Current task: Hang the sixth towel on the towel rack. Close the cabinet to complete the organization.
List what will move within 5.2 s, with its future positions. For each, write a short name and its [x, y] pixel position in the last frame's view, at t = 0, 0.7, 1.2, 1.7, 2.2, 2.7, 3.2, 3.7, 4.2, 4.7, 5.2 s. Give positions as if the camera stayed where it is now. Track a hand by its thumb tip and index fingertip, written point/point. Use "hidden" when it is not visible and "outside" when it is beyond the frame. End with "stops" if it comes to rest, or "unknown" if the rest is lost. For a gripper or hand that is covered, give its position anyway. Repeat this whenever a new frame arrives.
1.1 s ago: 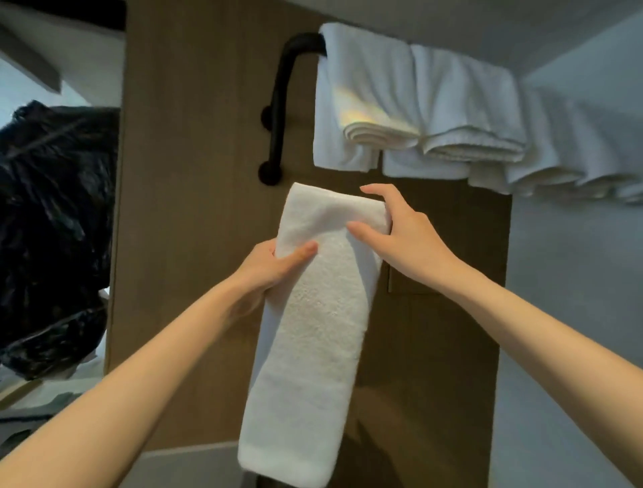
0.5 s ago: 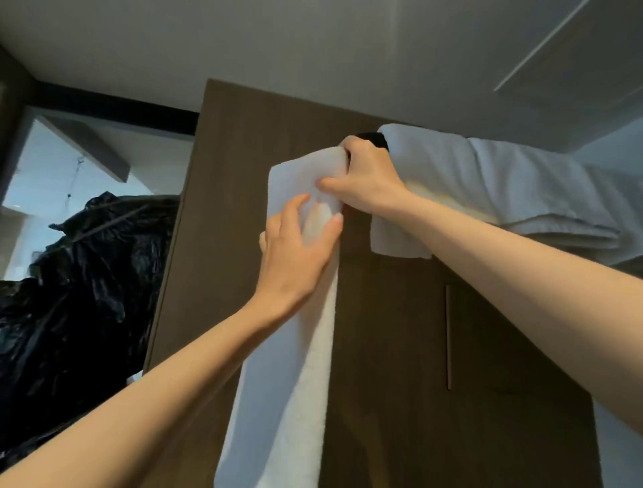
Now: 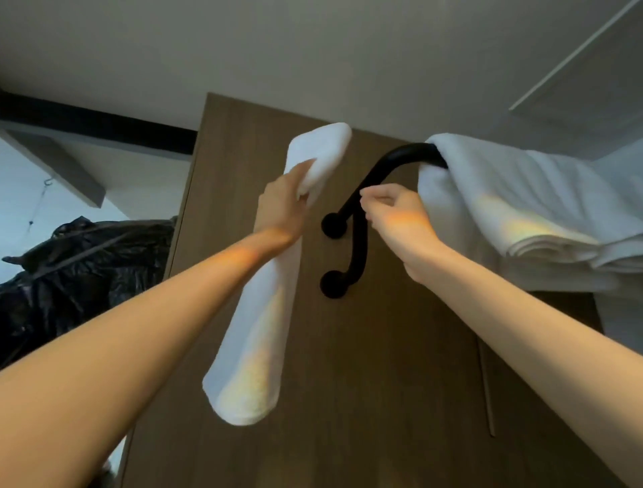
white folded hand towel: [269, 287] [331, 240] [338, 235] [354, 233] [366, 234] [364, 232] [365, 222] [364, 226] [385, 230] [385, 230] hidden
left hand: [300, 189]/[309, 155] [352, 196]/[379, 167] [363, 198]/[382, 172] [368, 189]/[362, 172] [373, 206]/[349, 179] [369, 214]/[358, 184] [361, 218]/[349, 198] [359, 231]/[347, 210] [389, 285]/[383, 243] outside unknown
right hand: [365, 194]/[360, 185] [389, 219]/[417, 176] [383, 195]/[396, 181] [378, 231]/[388, 219] [378, 259]/[390, 248] [379, 249]/[377, 262] [377, 235]/[376, 225] [375, 254]/[380, 226] [461, 343]/[448, 287] outside unknown

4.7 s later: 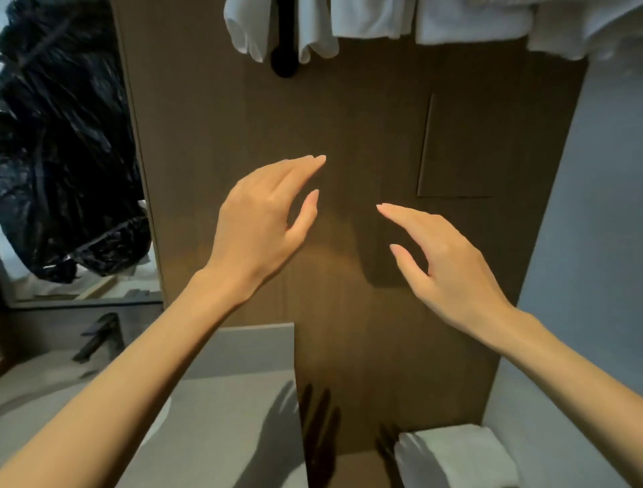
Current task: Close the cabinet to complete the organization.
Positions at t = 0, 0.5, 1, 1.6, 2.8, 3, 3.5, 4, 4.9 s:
left hand: [312, 190]/[319, 154] [365, 377]/[370, 337] [419, 475]/[416, 432] outside outside outside outside outside outside
right hand: [391, 248]/[380, 207] [440, 424]/[427, 379] outside/[460, 470] outside outside outside outside outside outside

